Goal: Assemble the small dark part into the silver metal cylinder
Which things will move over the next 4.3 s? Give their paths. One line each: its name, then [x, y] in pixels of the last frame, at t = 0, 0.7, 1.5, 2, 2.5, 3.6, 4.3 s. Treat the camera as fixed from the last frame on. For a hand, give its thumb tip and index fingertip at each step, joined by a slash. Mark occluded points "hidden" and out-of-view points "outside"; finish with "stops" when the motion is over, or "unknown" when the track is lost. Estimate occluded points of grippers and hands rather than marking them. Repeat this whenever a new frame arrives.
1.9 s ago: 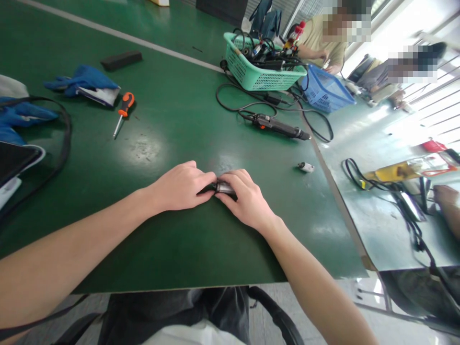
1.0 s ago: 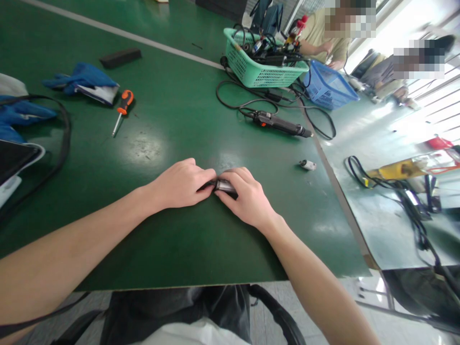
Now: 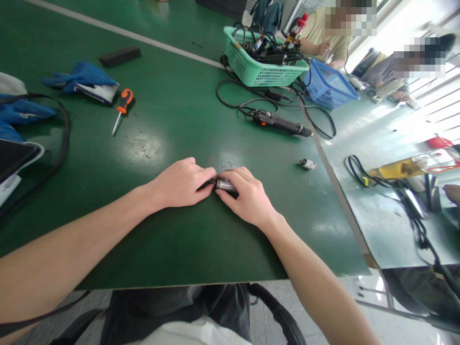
long silver metal cylinder: [226, 185] [226, 185] [229, 184] [229, 183] [230, 184] [227, 187] [289, 143]
right hand: [219, 190]/[217, 181] [220, 189]/[216, 182] [222, 189]/[220, 181] [224, 189]/[221, 181] [224, 189]/[221, 182] [224, 193]/[213, 183] [284, 144]/[282, 140]

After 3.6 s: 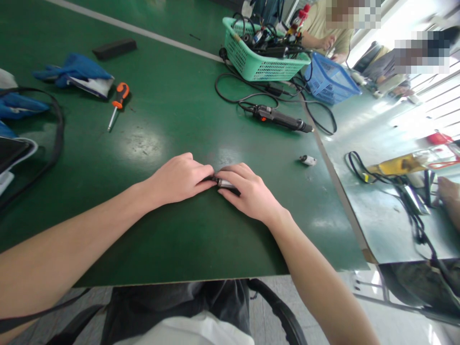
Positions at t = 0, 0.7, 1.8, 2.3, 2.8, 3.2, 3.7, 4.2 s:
long silver metal cylinder: [226, 183] [289, 139] hidden [211, 144] [211, 145] [210, 149] [214, 152] [219, 149]
short silver cylindrical part with dark tip: [308, 160] [308, 160] hidden [212, 152] [209, 157] [209, 161] [214, 174] [220, 174]
small dark part: [209, 179] [206, 178] [200, 164] [198, 161] [200, 160] [200, 163] [201, 173] [203, 175]
left hand: [214, 181]/[208, 180] [214, 181]/[206, 181] [203, 164]/[203, 166] [203, 161]/[202, 165] [199, 164]/[203, 158] [202, 164]/[203, 164] [206, 174]/[203, 176] [209, 175]/[206, 177]
right hand: [223, 189]/[212, 180] [284, 140]/[282, 135] [215, 157]/[208, 143] [212, 154]/[205, 141] [209, 164]/[209, 155] [209, 167]/[208, 162] [213, 176]/[213, 172] [217, 181]/[211, 172]

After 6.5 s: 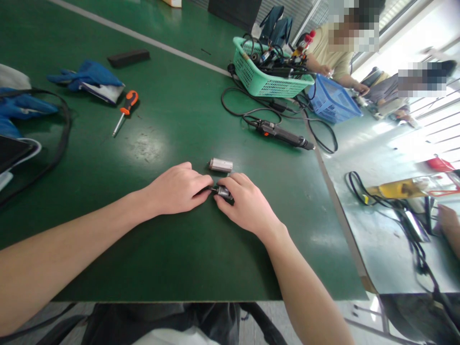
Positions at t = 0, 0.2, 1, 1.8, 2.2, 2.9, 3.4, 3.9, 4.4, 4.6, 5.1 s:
long silver metal cylinder: [221, 166] [221, 166] [221, 166] [221, 166] [221, 166] [221, 166] [221, 166] [221, 166] [221, 166] [217, 166] [223, 186]
short silver cylindrical part with dark tip: [224, 193] [223, 192] [225, 192] [225, 192] [225, 192] [225, 192] [222, 195] [287, 175] [297, 177] [302, 178] [302, 178]
right hand: [218, 196]/[218, 191] [218, 197]/[218, 191] [220, 198]/[220, 187] [222, 197]/[220, 190] [222, 197]/[219, 189] [222, 196]/[219, 190] [222, 198]/[210, 190] [285, 177]/[277, 171] [279, 166]/[280, 155] [216, 175]/[213, 155] [221, 194]/[214, 184]

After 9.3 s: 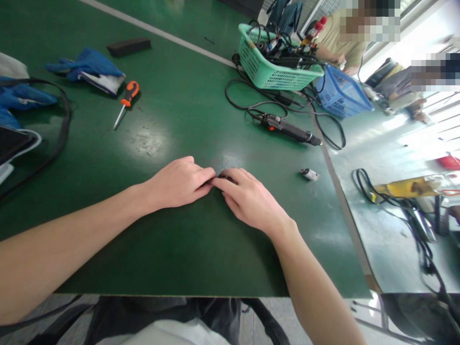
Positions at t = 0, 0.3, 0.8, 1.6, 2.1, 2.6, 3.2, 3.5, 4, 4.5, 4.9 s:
long silver metal cylinder: [226, 178] [226, 178] [226, 178] [228, 187] stops

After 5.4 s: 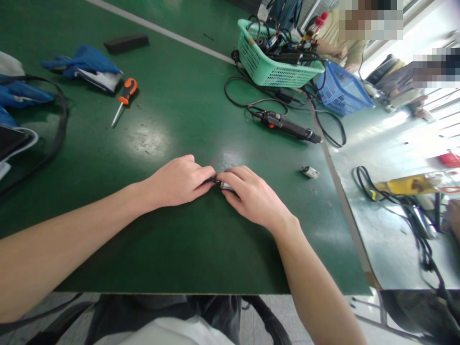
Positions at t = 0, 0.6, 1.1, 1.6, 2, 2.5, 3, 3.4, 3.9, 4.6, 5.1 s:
long silver metal cylinder: [227, 185] [227, 183] [287, 173] [307, 182] [307, 184] [324, 161] [309, 161] [256, 158] [230, 165] stops
short silver cylindrical part with dark tip: [310, 172] [310, 172] [310, 172] [310, 172] [310, 172] [310, 172] [307, 173] [256, 171] [231, 178] [236, 181] [230, 190]
left hand: [213, 182]/[208, 181] [214, 183]/[209, 180] [214, 184]/[209, 181] [214, 183]/[209, 182] [213, 183]/[209, 183] [213, 183]/[209, 184] [213, 183]/[208, 184] [212, 182]/[208, 182] [212, 181]/[214, 171] [212, 181]/[222, 165] [211, 181]/[223, 164]
right hand: [227, 190]/[215, 182] [231, 187]/[217, 181] [285, 177]/[281, 168] [304, 186]/[300, 178] [305, 189]/[305, 177] [319, 164]/[322, 151] [309, 162]/[307, 154] [259, 160]/[254, 153] [232, 173]/[221, 163] [235, 186]/[233, 179] [229, 194]/[231, 190]

